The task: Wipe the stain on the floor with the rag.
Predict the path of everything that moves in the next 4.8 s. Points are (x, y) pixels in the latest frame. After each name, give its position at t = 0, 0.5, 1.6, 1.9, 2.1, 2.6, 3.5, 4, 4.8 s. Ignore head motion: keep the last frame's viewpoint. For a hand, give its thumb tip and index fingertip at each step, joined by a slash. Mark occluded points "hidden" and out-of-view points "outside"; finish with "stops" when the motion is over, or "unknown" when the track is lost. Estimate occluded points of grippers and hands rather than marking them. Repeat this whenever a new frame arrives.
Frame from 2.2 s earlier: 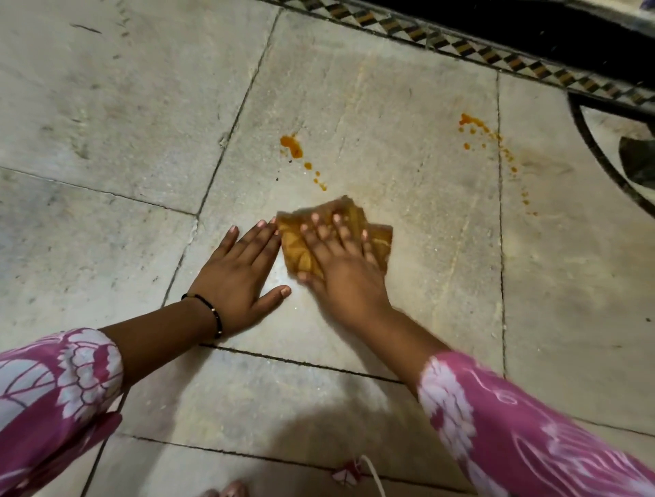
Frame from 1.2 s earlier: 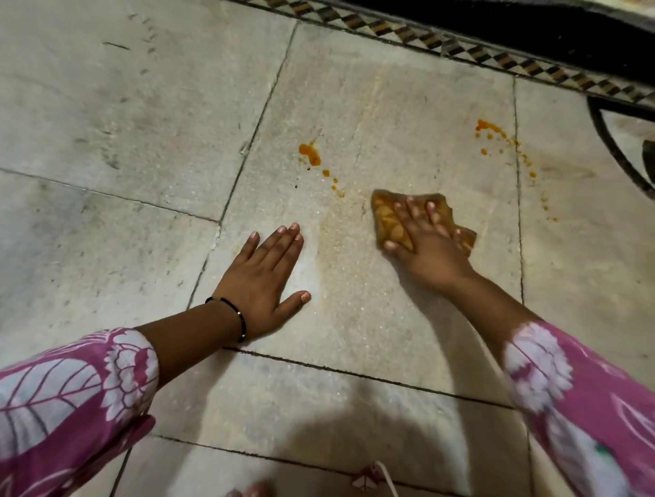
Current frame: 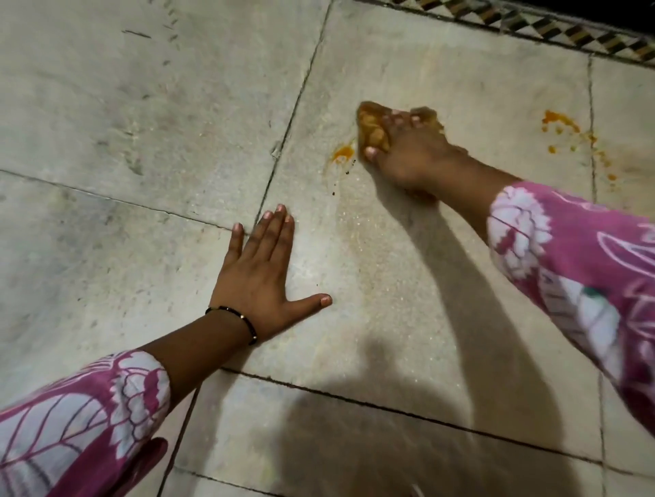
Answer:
mustard-brown patterned rag: (399, 141) (422, 181) (443, 239) (360, 206) (434, 267) (392, 189) outside outside outside
left hand: (331, 290)/(287, 213) (331, 290)/(285, 210) (331, 291)/(282, 209) (331, 291)/(283, 210) (331, 291)/(284, 211) (332, 289)/(286, 211) (536, 287)/(505, 224) stops
right hand: (363, 148)/(386, 112) (391, 198)/(401, 154) (410, 260)/(426, 210) (331, 234)/(338, 183) (408, 309)/(408, 249) (382, 235)/(368, 180) outside outside (645, 212)/outside

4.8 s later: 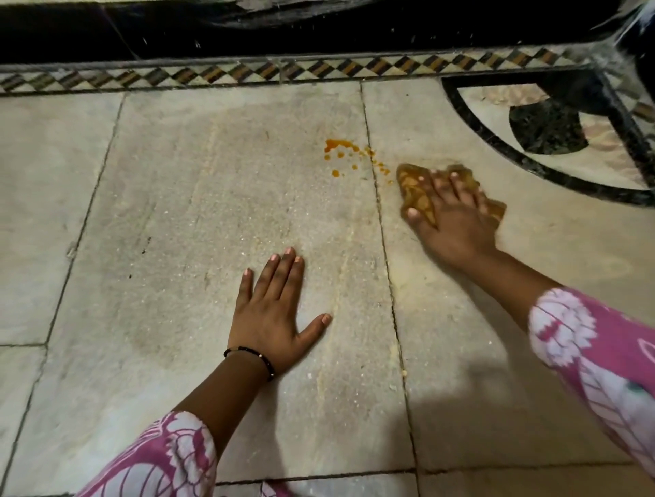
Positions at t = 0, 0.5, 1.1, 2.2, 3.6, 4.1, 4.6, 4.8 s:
mustard-brown patterned rag: (445, 199) (447, 198) (415, 134) (379, 154) (388, 192) (379, 193) (355, 172) (359, 215)
left hand: (327, 307)/(298, 256) (327, 280)/(289, 231) stops
right hand: (410, 210)/(425, 177) (410, 209)/(429, 173) (379, 142)/(399, 112) (347, 168)/(360, 134) (364, 218)/(363, 177) (348, 218)/(352, 178) (323, 198)/(328, 164) (346, 254)/(336, 216)

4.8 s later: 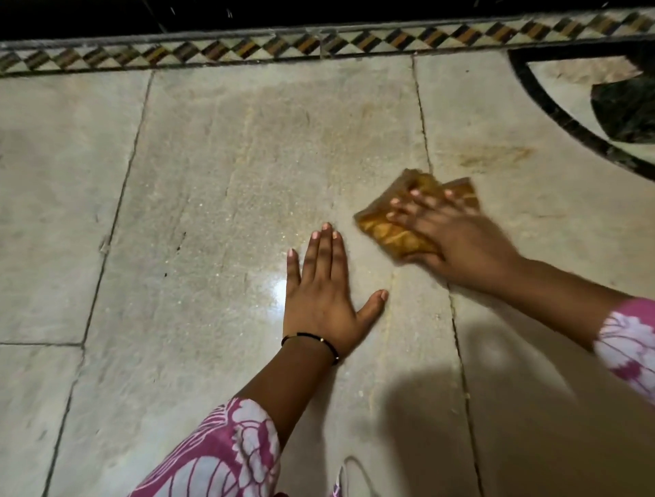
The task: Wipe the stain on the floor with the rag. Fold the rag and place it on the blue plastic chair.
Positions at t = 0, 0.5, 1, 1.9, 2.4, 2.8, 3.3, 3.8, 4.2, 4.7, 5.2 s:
mustard-brown patterned rag: (418, 214) (361, 173) (395, 166) (516, 216) (522, 287) (515, 293) (602, 270) (490, 221) (482, 274) (395, 311) hidden
left hand: (381, 285)/(333, 228) (381, 284)/(334, 228) (381, 286)/(334, 228) (382, 285)/(333, 228) (381, 285)/(335, 228) (399, 295)/(357, 242) (525, 397)/(486, 304) (360, 414)/(299, 318) (337, 425)/(276, 321) (347, 332)/(330, 258) unknown
right hand: (402, 259)/(388, 214) (342, 209)/(333, 162) (361, 198)/(366, 155) (489, 243)/(489, 197) (506, 334)/(490, 272) (482, 334)/(479, 272) (546, 280)/(566, 233) (442, 244)/(455, 194) (460, 307)/(448, 252) (400, 258)/(371, 272) unknown

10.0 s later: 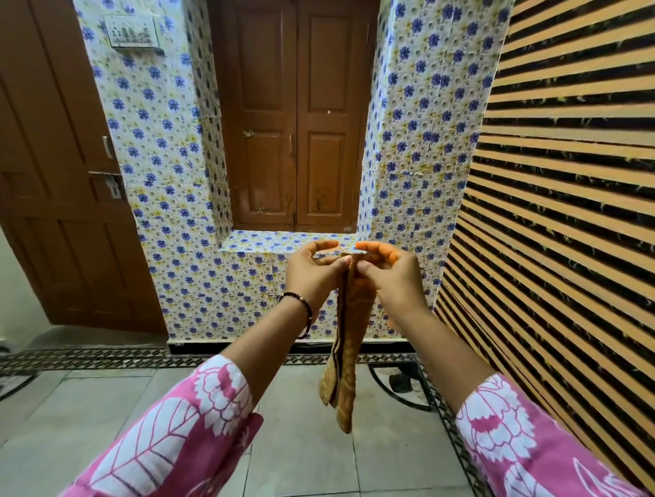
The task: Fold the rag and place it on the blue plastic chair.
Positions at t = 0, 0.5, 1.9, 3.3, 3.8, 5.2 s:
mustard-brown patterned rag: (348, 336) (357, 335) (350, 329) (380, 315) (390, 365) hidden
left hand: (350, 258)/(339, 246) (350, 261)/(344, 238) (346, 296)/(348, 294) (364, 301)/(347, 263) (375, 373)/(356, 306) unknown
right hand: (357, 262)/(355, 248) (356, 252)/(367, 245) (373, 304)/(366, 301) (401, 293)/(394, 284) (402, 370)/(393, 327) unknown

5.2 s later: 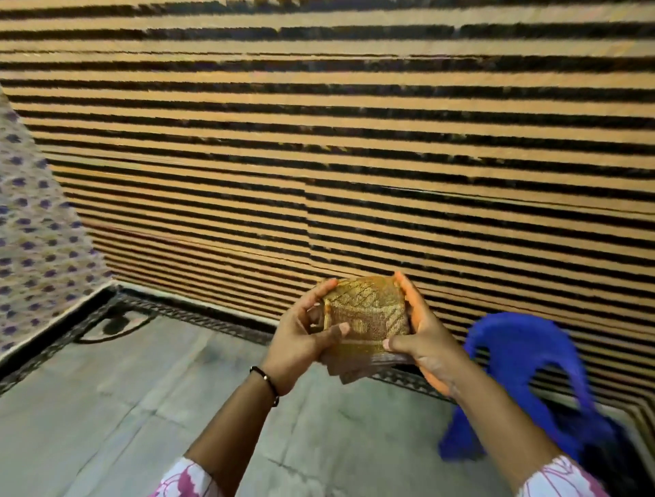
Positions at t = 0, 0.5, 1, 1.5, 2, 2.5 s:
mustard-brown patterned rag: (364, 325) outside (603, 369) (538, 390) (518, 405) (516, 423)
left hand: (348, 331)/(336, 284) outside/(636, 364) (588, 359)/(571, 333) (533, 390)/(516, 370) (514, 409)/(501, 393) (506, 437)/(500, 425)
right hand: (382, 351)/(389, 274) outside (619, 375)/(615, 351) (555, 396)/(555, 385) (534, 418)/(530, 406) (534, 447)/(531, 433)

